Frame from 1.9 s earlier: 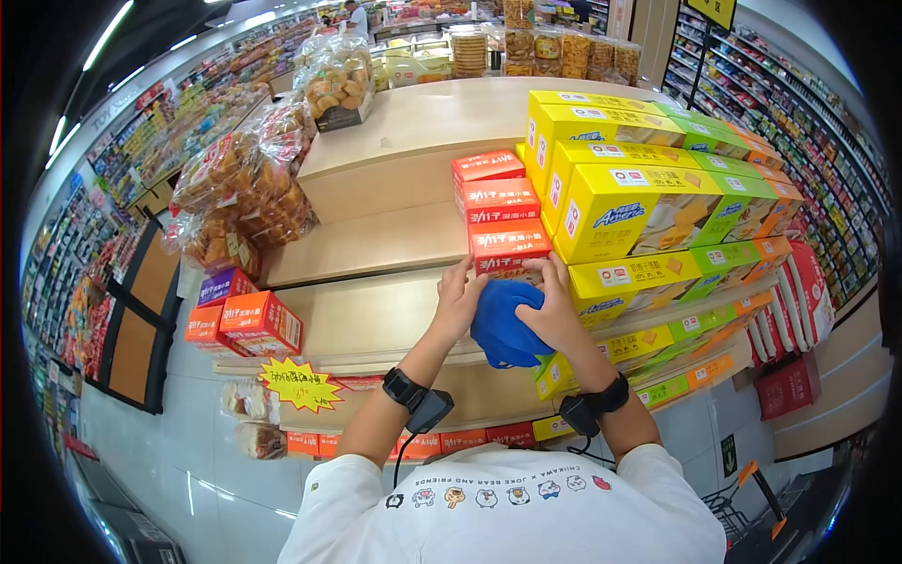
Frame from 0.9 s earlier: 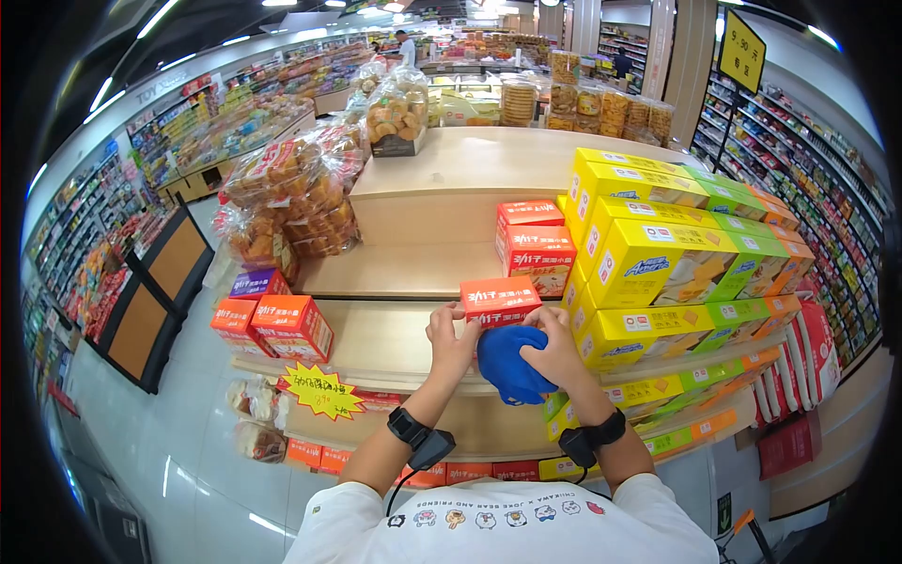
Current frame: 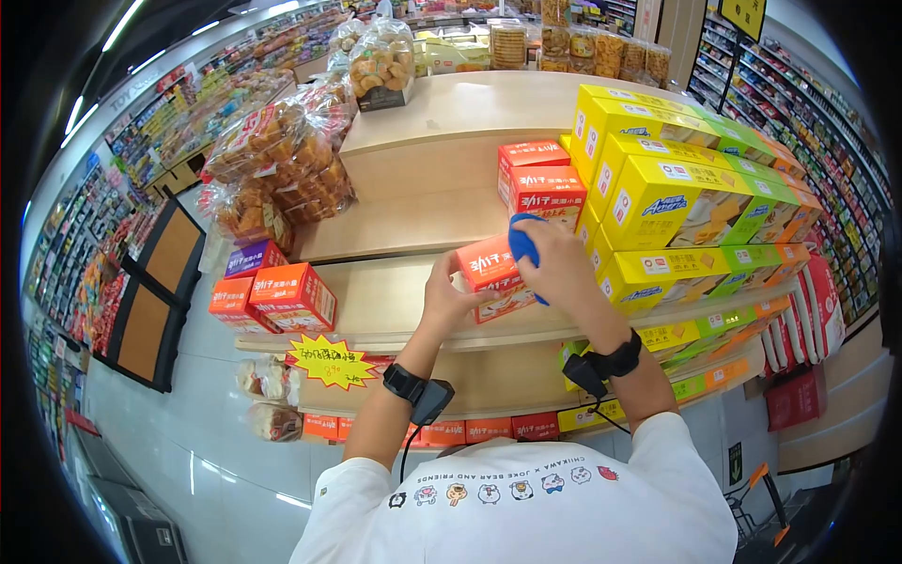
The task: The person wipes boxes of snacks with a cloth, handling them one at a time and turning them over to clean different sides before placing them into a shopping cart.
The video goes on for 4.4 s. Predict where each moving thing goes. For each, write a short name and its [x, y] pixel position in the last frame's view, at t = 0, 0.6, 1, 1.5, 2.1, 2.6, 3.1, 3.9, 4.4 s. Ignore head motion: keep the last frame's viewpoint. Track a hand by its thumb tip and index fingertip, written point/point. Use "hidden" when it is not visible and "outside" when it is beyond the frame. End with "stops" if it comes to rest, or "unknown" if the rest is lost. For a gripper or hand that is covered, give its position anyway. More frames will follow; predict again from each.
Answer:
blue cloth: [523, 245] [511, 233] [473, 245] [464, 245] [559, 238] [465, 249] [503, 236] [532, 283] [555, 290]
red-orange snack box: [498, 276] [494, 278] [517, 274] [524, 265] [491, 278] [522, 272] [488, 277] [500, 299] [482, 299]
left hand: [496, 294]/[465, 254] [497, 294]/[466, 256] [496, 288]/[467, 252] [488, 289]/[469, 254] [498, 293]/[467, 258] [492, 291]/[469, 255] [497, 293]/[464, 254] [514, 320]/[491, 261] [491, 328]/[432, 250]
right hand: [534, 252]/[528, 223] [508, 242]/[508, 231] [466, 268]/[461, 253] [454, 275]/[447, 260] [505, 239]/[506, 227] [455, 269]/[451, 251] [496, 250]/[493, 235] [535, 314]/[512, 255] [538, 317]/[535, 252]

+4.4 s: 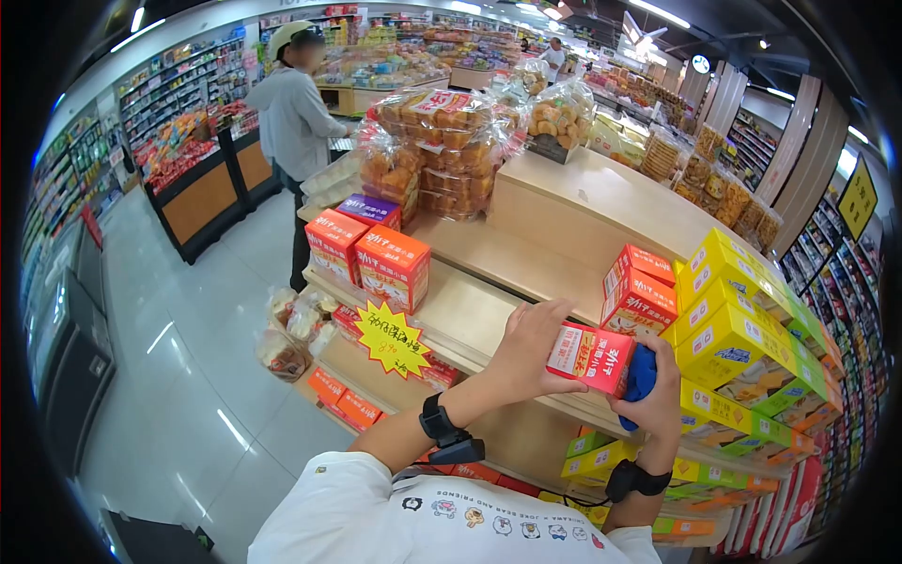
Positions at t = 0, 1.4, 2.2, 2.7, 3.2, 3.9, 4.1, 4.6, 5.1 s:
blue cloth: [640, 379] [621, 356] [617, 370] [612, 378] [661, 377] [634, 394] [580, 420] [625, 404] [590, 429]
red-orange snack box: [591, 358] [571, 350] [570, 362] [576, 361] [594, 377] [573, 350] [575, 343] [578, 354] [574, 348]
left hand: [578, 385]/[573, 300] [559, 372]/[547, 320] [567, 395]/[558, 338] [571, 403]/[568, 346] [575, 413]/[555, 344] [534, 387]/[548, 354] [532, 381]/[550, 346] [524, 375]/[547, 350] [510, 366]/[539, 335]
right hand: [614, 395]/[642, 343] [617, 375]/[618, 328] [607, 408]/[603, 375] [592, 422]/[584, 396] [668, 381]/[676, 335] [619, 400]/[641, 368] [597, 393]/[589, 372] [640, 378]/[621, 356] [594, 416]/[624, 361]

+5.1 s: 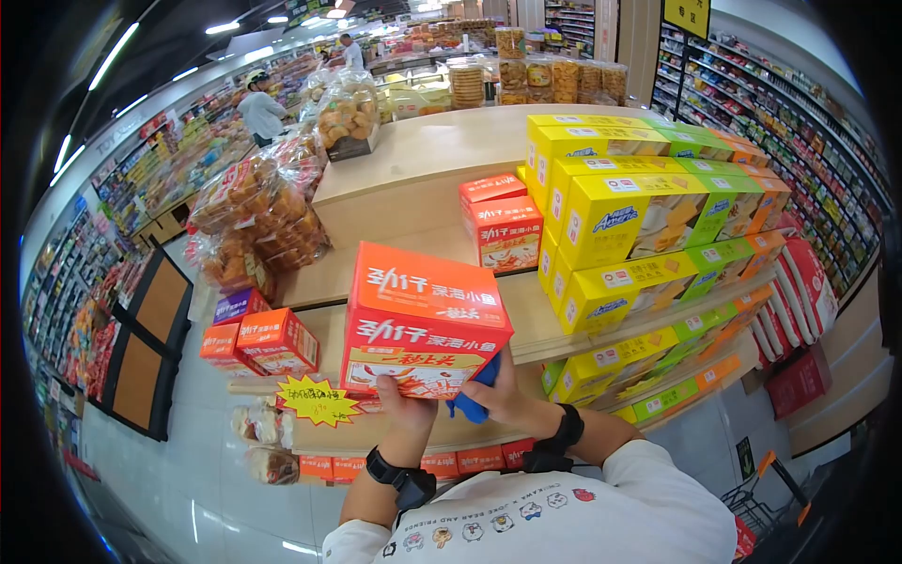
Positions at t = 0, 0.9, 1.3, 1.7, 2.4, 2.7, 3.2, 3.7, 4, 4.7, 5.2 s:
blue cloth: [476, 392] [512, 337] [486, 349] [462, 367] [442, 386] [426, 387] [413, 427] [469, 421] [441, 413] [421, 413] [452, 413]
red-orange snack box: [424, 324] [419, 352] [415, 343] [410, 341] [392, 353] [420, 391] [419, 386] [466, 388] [456, 363] [430, 377] [428, 397]
left hand: [370, 379]/[389, 333] [392, 394]/[399, 350] [374, 360]/[421, 332] [357, 365]/[410, 336] [329, 394]/[367, 353] [370, 416]/[397, 386] [344, 402]/[377, 378] [386, 377]/[446, 381] [424, 365]/[472, 352] [364, 370]/[426, 355] [342, 378]/[405, 335]
right hand: [463, 383]/[477, 308] [496, 353]/[490, 292] [466, 406]/[464, 381] [438, 432]/[427, 420] [433, 424]/[446, 380] [430, 387]/[410, 343] [418, 466]/[406, 413] [478, 466]/[482, 371] [438, 435]/[452, 375] [421, 447]/[394, 411] [448, 450]/[445, 409]

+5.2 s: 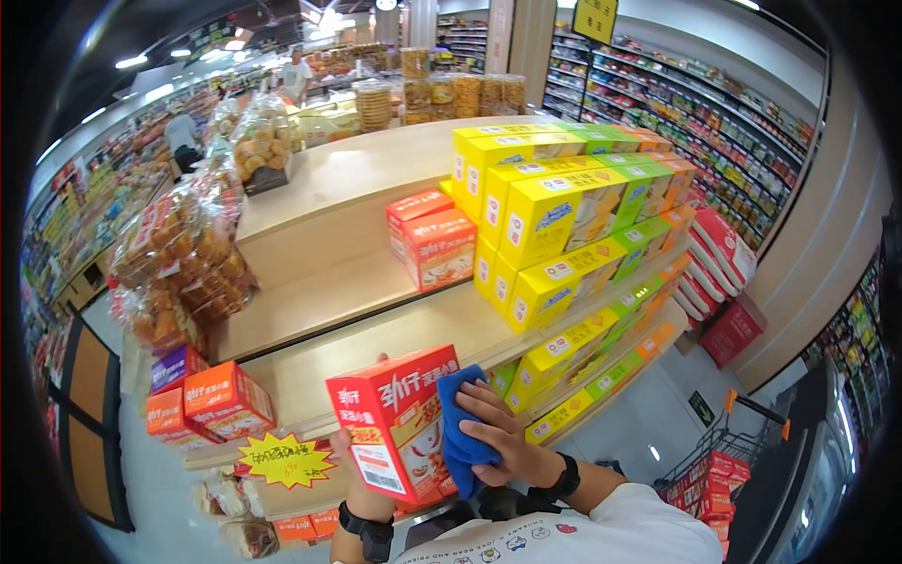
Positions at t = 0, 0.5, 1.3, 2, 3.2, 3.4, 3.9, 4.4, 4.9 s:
blue cloth: [464, 426] [639, 407] [758, 507] [764, 507] [758, 508] [751, 523] [745, 476] [605, 530] [520, 529]
red-orange snack box: [400, 426] [530, 422] [704, 500] [734, 510] [707, 496] [707, 496] [707, 496] [707, 496] hidden
left hand: [335, 422]/[383, 362] [536, 396]/[571, 366] [757, 484]/[756, 469] [771, 482]/[774, 477] [759, 505]/[765, 494] [754, 522]/[760, 506] [742, 473]/[739, 459] [588, 539]/[569, 505] [523, 520]/[521, 499]
right hand: [469, 464]/[460, 423] [638, 413]/[649, 376] [765, 495]/[763, 492] [767, 493]/[766, 509] [759, 508]/[761, 510] [756, 522]/[756, 518] [761, 485]/[756, 462] [634, 507]/[635, 488] [546, 511]/[536, 493]

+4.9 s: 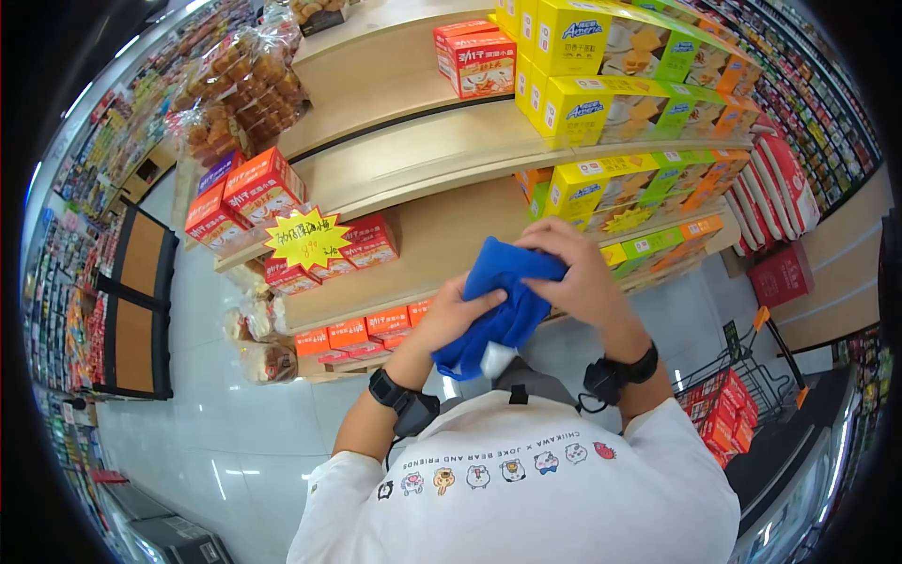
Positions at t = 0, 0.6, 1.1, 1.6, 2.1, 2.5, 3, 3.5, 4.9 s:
blue cloth: [499, 302] [502, 192] [533, 208] [540, 210] [574, 224] [566, 214] [577, 214] [584, 206] [431, 174]
left hand: [506, 297]/[511, 277] [461, 181]/[483, 171] [516, 229]/[479, 188] [473, 187]/[495, 182] [507, 217]/[514, 191] [498, 214]/[492, 183] [474, 194]/[475, 164] [479, 192]/[477, 157] [351, 186]/[366, 132]
right hand: [527, 277]/[517, 242] [559, 216]/[528, 185] [546, 164]/[530, 166] [606, 179]/[579, 176] [643, 236]/[630, 210] [644, 219]/[634, 220] [663, 223]/[653, 208] [662, 212]/[666, 195] [543, 158]/[558, 146]

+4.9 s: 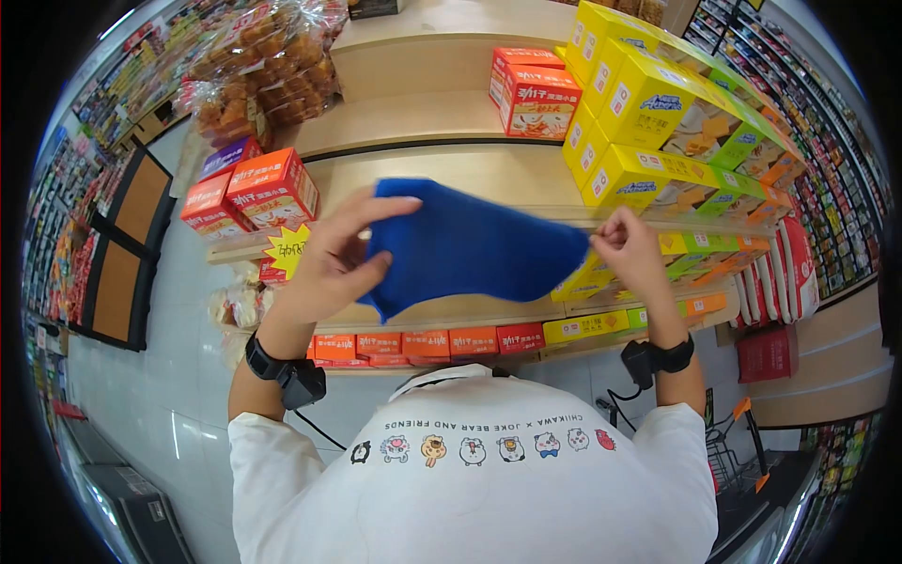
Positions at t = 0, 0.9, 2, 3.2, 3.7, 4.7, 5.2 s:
blue cloth: [472, 248] [432, 296] [400, 317] [430, 317] [325, 281] [299, 214] [338, 204]
red-orange snack box: [272, 190] [272, 190] [272, 190] [272, 190] [272, 190] [279, 186] [317, 175]
left hand: [381, 257]/[413, 200] [380, 263]/[432, 268] [361, 276]/[393, 285] [385, 312]/[381, 304] [264, 279]/[265, 276] [206, 230]/[189, 201] [255, 207]/[234, 160]
right hand: [589, 242]/[607, 233] [470, 261]/[440, 255] [447, 262]/[417, 286] [436, 322]/[424, 292] [346, 269]/[341, 243] [274, 200]/[284, 150] [318, 183]/[321, 134]

